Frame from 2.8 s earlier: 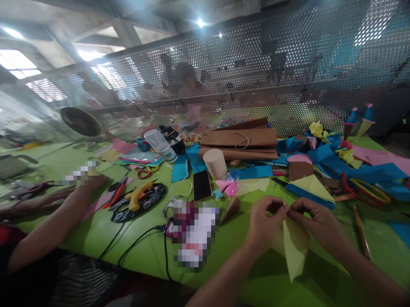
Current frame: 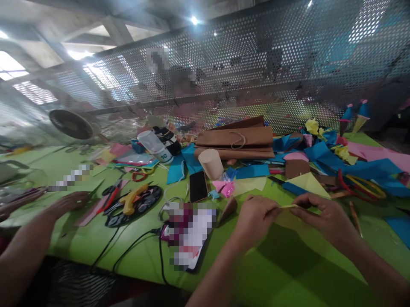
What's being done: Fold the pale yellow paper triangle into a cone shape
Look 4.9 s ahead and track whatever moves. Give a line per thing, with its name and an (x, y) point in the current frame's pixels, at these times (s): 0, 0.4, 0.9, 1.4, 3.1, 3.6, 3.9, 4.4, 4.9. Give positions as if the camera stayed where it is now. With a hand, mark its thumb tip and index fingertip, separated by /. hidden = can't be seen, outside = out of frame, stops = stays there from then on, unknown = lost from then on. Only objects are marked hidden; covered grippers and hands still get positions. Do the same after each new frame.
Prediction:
pale yellow folded paper: (288, 215) (291, 222) (292, 205) (296, 213) (291, 196) (294, 200) (292, 201) (295, 203) (296, 203)
left hand: (282, 210)/(283, 217) (285, 213)/(281, 222) (272, 198)/(268, 210) (274, 201)/(271, 213) (272, 199)/(274, 204) (274, 200)/(279, 204) (274, 197)/(280, 199) (273, 197)/(279, 202) (275, 198)/(279, 204)
right hand: (290, 208)/(292, 208) (290, 207)/(292, 212) (301, 197)/(299, 185) (304, 200)/(300, 185) (307, 193)/(308, 176) (296, 203)/(298, 186) (290, 205)/(290, 191) (309, 199)/(298, 188) (312, 200)/(304, 184)

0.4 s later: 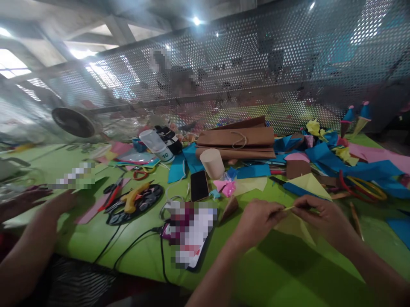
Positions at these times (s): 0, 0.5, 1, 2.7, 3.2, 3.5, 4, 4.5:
pale yellow folded paper: (291, 222) (293, 204) (297, 213) (292, 196) (295, 200) (293, 201) (296, 203) (297, 203)
left hand: (286, 213)/(282, 222) (273, 197)/(269, 210) (275, 201)/(272, 213) (273, 199)/(275, 203) (275, 199)/(280, 204) (275, 197)/(281, 199) (274, 197)/(280, 202) (276, 198)/(280, 204)
right hand: (291, 207)/(292, 212) (302, 197)/(300, 185) (305, 200)/(301, 186) (308, 193)/(309, 176) (298, 203)/(299, 186) (291, 205)/(291, 191) (310, 199)/(299, 188) (313, 200)/(305, 184)

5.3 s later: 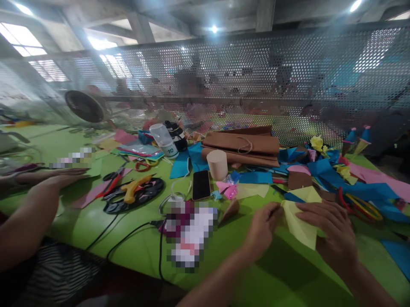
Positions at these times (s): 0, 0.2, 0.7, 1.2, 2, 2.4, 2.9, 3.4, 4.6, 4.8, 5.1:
pale yellow folded paper: (300, 224) (304, 227) (303, 230) (311, 235) (309, 235) (312, 238) (307, 234) (296, 225) (289, 217) (289, 217) (285, 216)
left hand: (284, 210)/(288, 217) (285, 213)/(290, 219) (286, 214)/(291, 221) (291, 216)/(294, 226) (291, 217)/(292, 229) (291, 219)/(296, 229) (290, 214)/(298, 218) (284, 207)/(289, 209) (287, 213)/(293, 210) (287, 214)/(293, 212) (281, 207)/(283, 208)
right hand: (307, 221)/(298, 215) (302, 228)/(295, 208) (310, 218)/(296, 211) (311, 218)/(300, 211) (310, 222)/(298, 211) (314, 219)/(300, 212) (306, 217)/(294, 210) (298, 220)/(292, 209) (293, 215)/(291, 216) (293, 215)/(292, 217) (295, 213)/(294, 213)

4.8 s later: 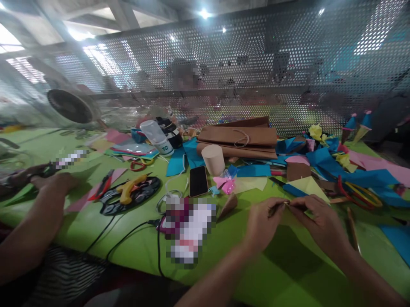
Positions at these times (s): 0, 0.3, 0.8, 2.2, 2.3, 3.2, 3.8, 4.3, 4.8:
pale yellow folded paper: (288, 209) (283, 209) (286, 215) (276, 205) (278, 205) (279, 209) (292, 231) (288, 227) (280, 215)
left hand: (285, 207)/(291, 204) (278, 200)/(281, 201) (275, 195)/(274, 198) (266, 191)/(262, 195) (268, 192)/(264, 196) (272, 193)/(267, 197) (289, 207)/(287, 210) (286, 204)/(283, 206) (274, 197)/(271, 199)
right hand: (292, 207)/(290, 209) (294, 205)/(292, 205) (298, 203)/(294, 204) (301, 201)/(294, 197) (298, 203)/(293, 198) (301, 203)/(302, 206) (292, 210)/(292, 216) (290, 211)/(296, 217) (297, 206)/(296, 214)

